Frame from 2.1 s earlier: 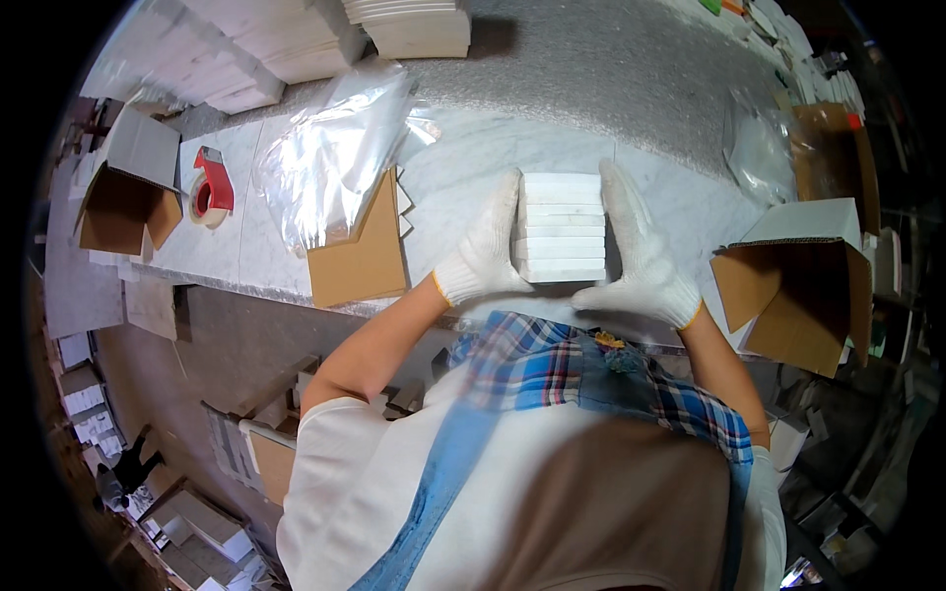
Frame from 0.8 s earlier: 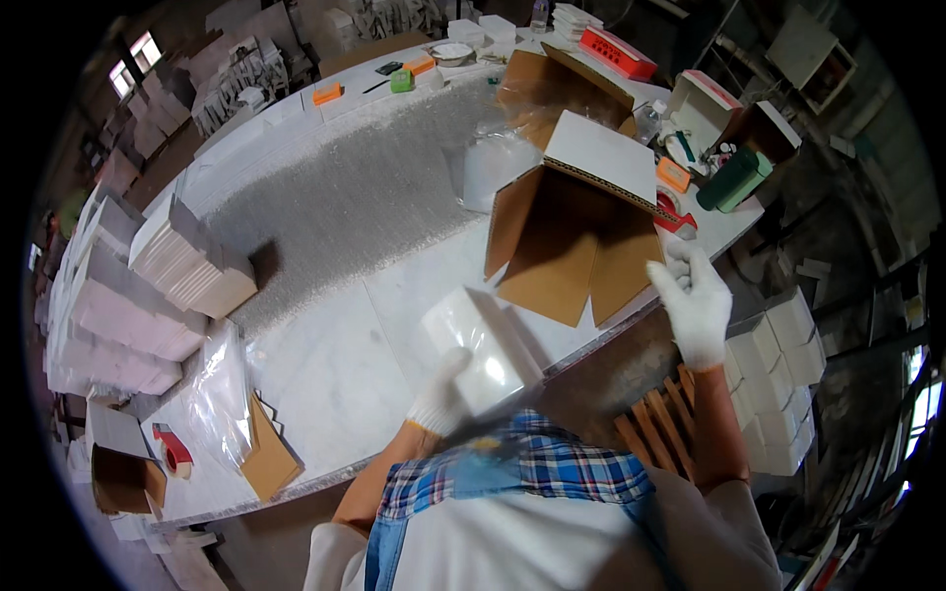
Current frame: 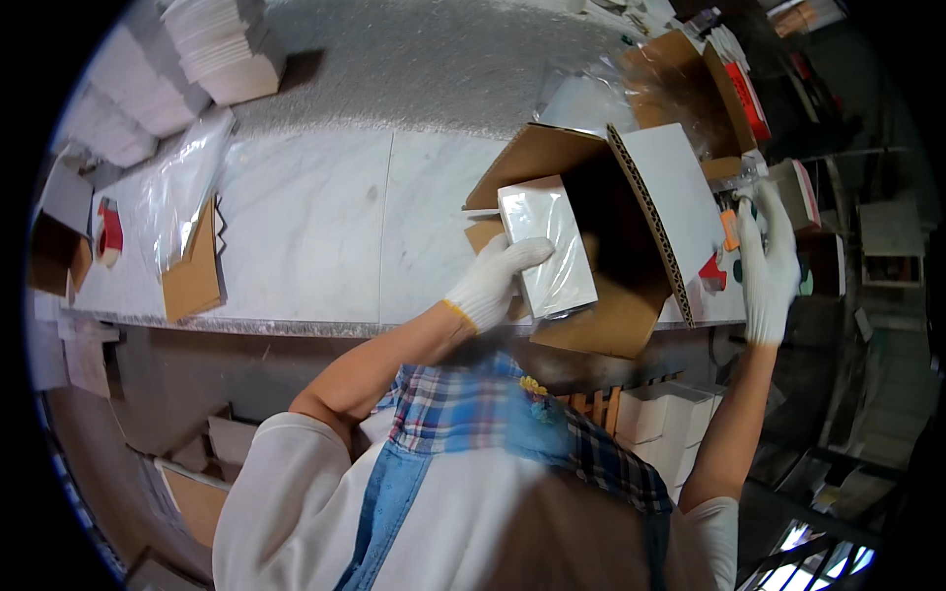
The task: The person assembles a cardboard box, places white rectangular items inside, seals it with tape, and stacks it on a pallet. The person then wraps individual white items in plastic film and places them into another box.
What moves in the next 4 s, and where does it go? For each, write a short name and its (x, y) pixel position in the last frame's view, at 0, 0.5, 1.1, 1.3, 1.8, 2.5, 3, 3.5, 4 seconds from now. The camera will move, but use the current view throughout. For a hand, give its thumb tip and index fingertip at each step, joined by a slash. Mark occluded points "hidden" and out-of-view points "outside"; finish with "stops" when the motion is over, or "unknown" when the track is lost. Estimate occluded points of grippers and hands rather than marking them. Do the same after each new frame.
plastic-wrapped bundle of white tiles: (547, 247) (604, 231) (598, 225) (586, 233) (593, 230) (605, 226) (605, 226) (605, 226) (617, 220)
open white cardboard box: (606, 233) (609, 239) (606, 224) (603, 226) (594, 212) (612, 225) (613, 231) (611, 221) (624, 222)
left hand: (546, 244)/(556, 236) (615, 219)/(571, 235) (633, 236)/(621, 234) (639, 233)/(630, 244) (581, 224)/(577, 237) (507, 286)/(497, 267) (414, 239)/(411, 216) (515, 194)/(509, 188) (542, 189)/(534, 184)
right hand: (745, 222)/(759, 198) (705, 195)/(712, 171) (693, 188)/(701, 163) (690, 194)/(702, 164) (687, 188)/(698, 163) (709, 205)/(721, 186) (659, 330)/(666, 308) (561, 312)/(574, 309) (566, 298)/(564, 322)

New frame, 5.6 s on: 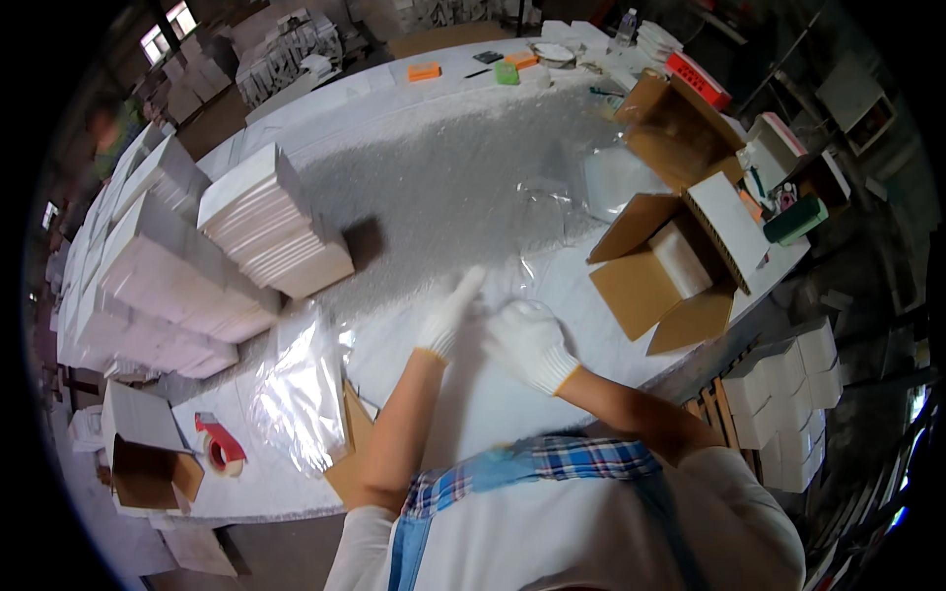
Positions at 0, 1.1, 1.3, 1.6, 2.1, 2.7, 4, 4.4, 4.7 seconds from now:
clear plastic film strip: (529, 266) (492, 386) (498, 394) (497, 390) (498, 397) (492, 391) (495, 392) (497, 391) (489, 372)
left hand: (480, 274)/(471, 277) (493, 329)/(492, 323) (495, 320)/(487, 309) (497, 328)/(482, 312) (501, 326)/(480, 302) (503, 328)/(483, 306) (510, 353)/(496, 326) (517, 362)/(498, 332) (525, 370)/(501, 335)
right hand: (493, 334)/(497, 325) (560, 478)/(559, 465) (579, 482)/(580, 468) (584, 484)/(585, 472) (570, 493)/(556, 492) (518, 378)/(534, 362) (538, 454)/(538, 449) (564, 449)/(569, 443) (516, 342)/(508, 327)

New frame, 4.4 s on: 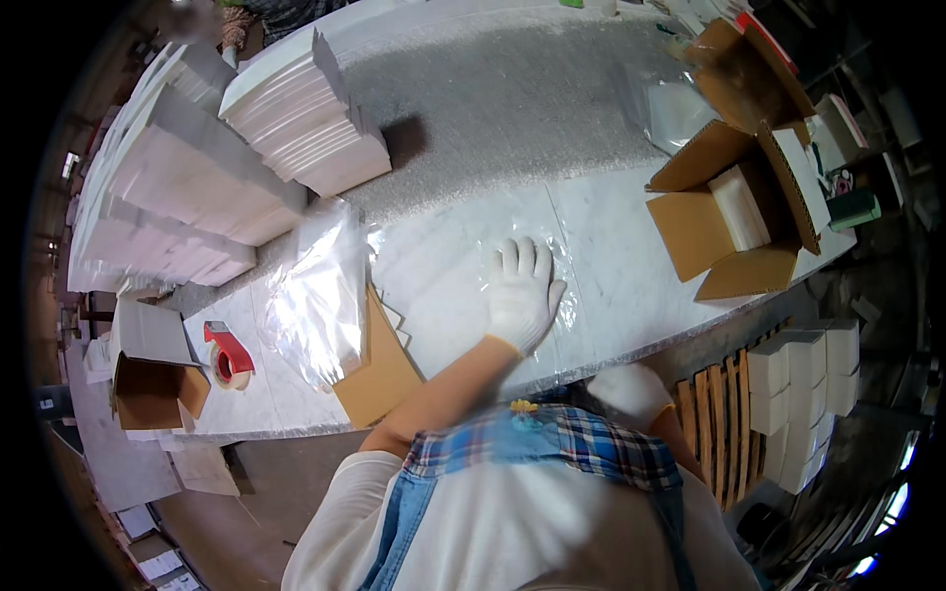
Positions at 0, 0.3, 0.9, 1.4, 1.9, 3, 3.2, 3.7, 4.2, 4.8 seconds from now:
clear plastic film strip: (535, 310) (530, 286) (522, 251) (522, 251) (522, 251) (522, 251) (522, 251) (518, 247) (519, 255) (519, 277)
white rectangular tile: (266, 71) (266, 71) (266, 71) (271, 66) (461, 166) (530, 245) stops
left hand: (559, 282)/(543, 247) (567, 293)/(545, 250) (313, 105)/(301, 37) (268, 109)/(272, 56) (447, 204)/(431, 152) (532, 273)/(524, 217) (536, 272)/(525, 217) (494, 195)/(470, 153) (504, 215)/(501, 213) (480, 294)/(481, 289)
right hand: (593, 388)/(598, 382) (561, 261)/(553, 243) (552, 216)/(548, 191) (553, 219)/(548, 194) (554, 215)/(544, 191) (556, 194)/(555, 163) (553, 186)/(555, 155) (547, 173)/(546, 169) (558, 212)/(554, 206) (569, 274)/(552, 262)

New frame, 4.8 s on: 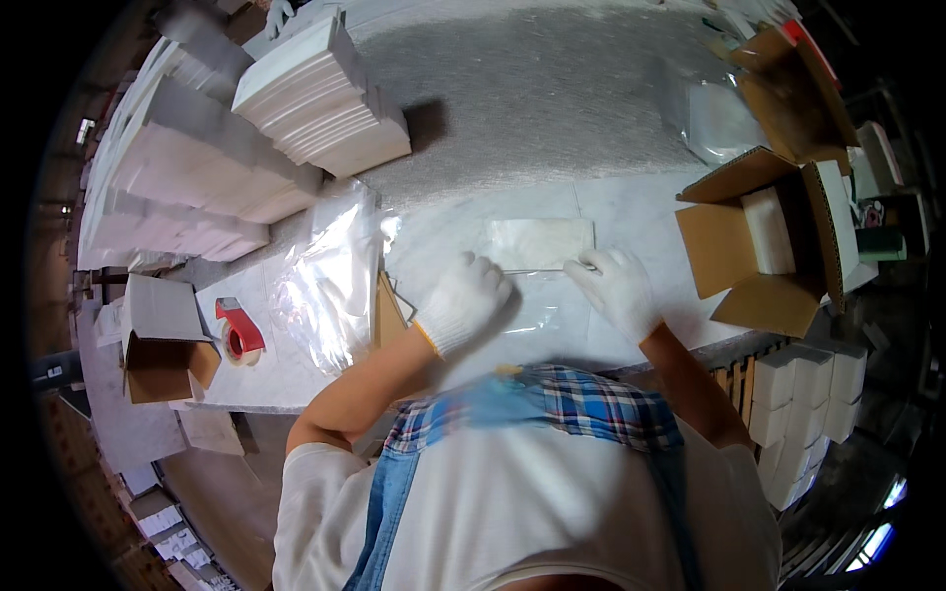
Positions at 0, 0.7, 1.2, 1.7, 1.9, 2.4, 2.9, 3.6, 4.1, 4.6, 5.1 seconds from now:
clear plastic film strip: (535, 287) (539, 287) (550, 290) (557, 302) (558, 311) (567, 336) (557, 319) (531, 147) (534, 147) (532, 160) (520, 161)
white rectangular tile: (284, 62) (300, 59) (333, 43) (550, 238) (551, 240) (555, 242) (546, 244) stops
left hand: (494, 293)/(495, 287) (306, 89)/(301, 33) (368, 87)/(340, 36) (564, 272)/(550, 219) (563, 272)/(552, 216) (569, 269)/(565, 207) (515, 290)/(525, 232) (520, 177)/(527, 187) (510, 175)/(500, 188) (373, 82)/(348, 34) (307, 102)/(313, 37)
right hand: (587, 279)/(571, 265) (588, 294)/(574, 271) (589, 290)/(577, 270) (588, 306)/(583, 285) (585, 329)/(596, 305) (583, 330)/(581, 328) (590, 290)/(567, 295) (619, 111)/(615, 122) (567, 181)/(567, 181) (562, 179)/(574, 184) (561, 176)/(577, 181)

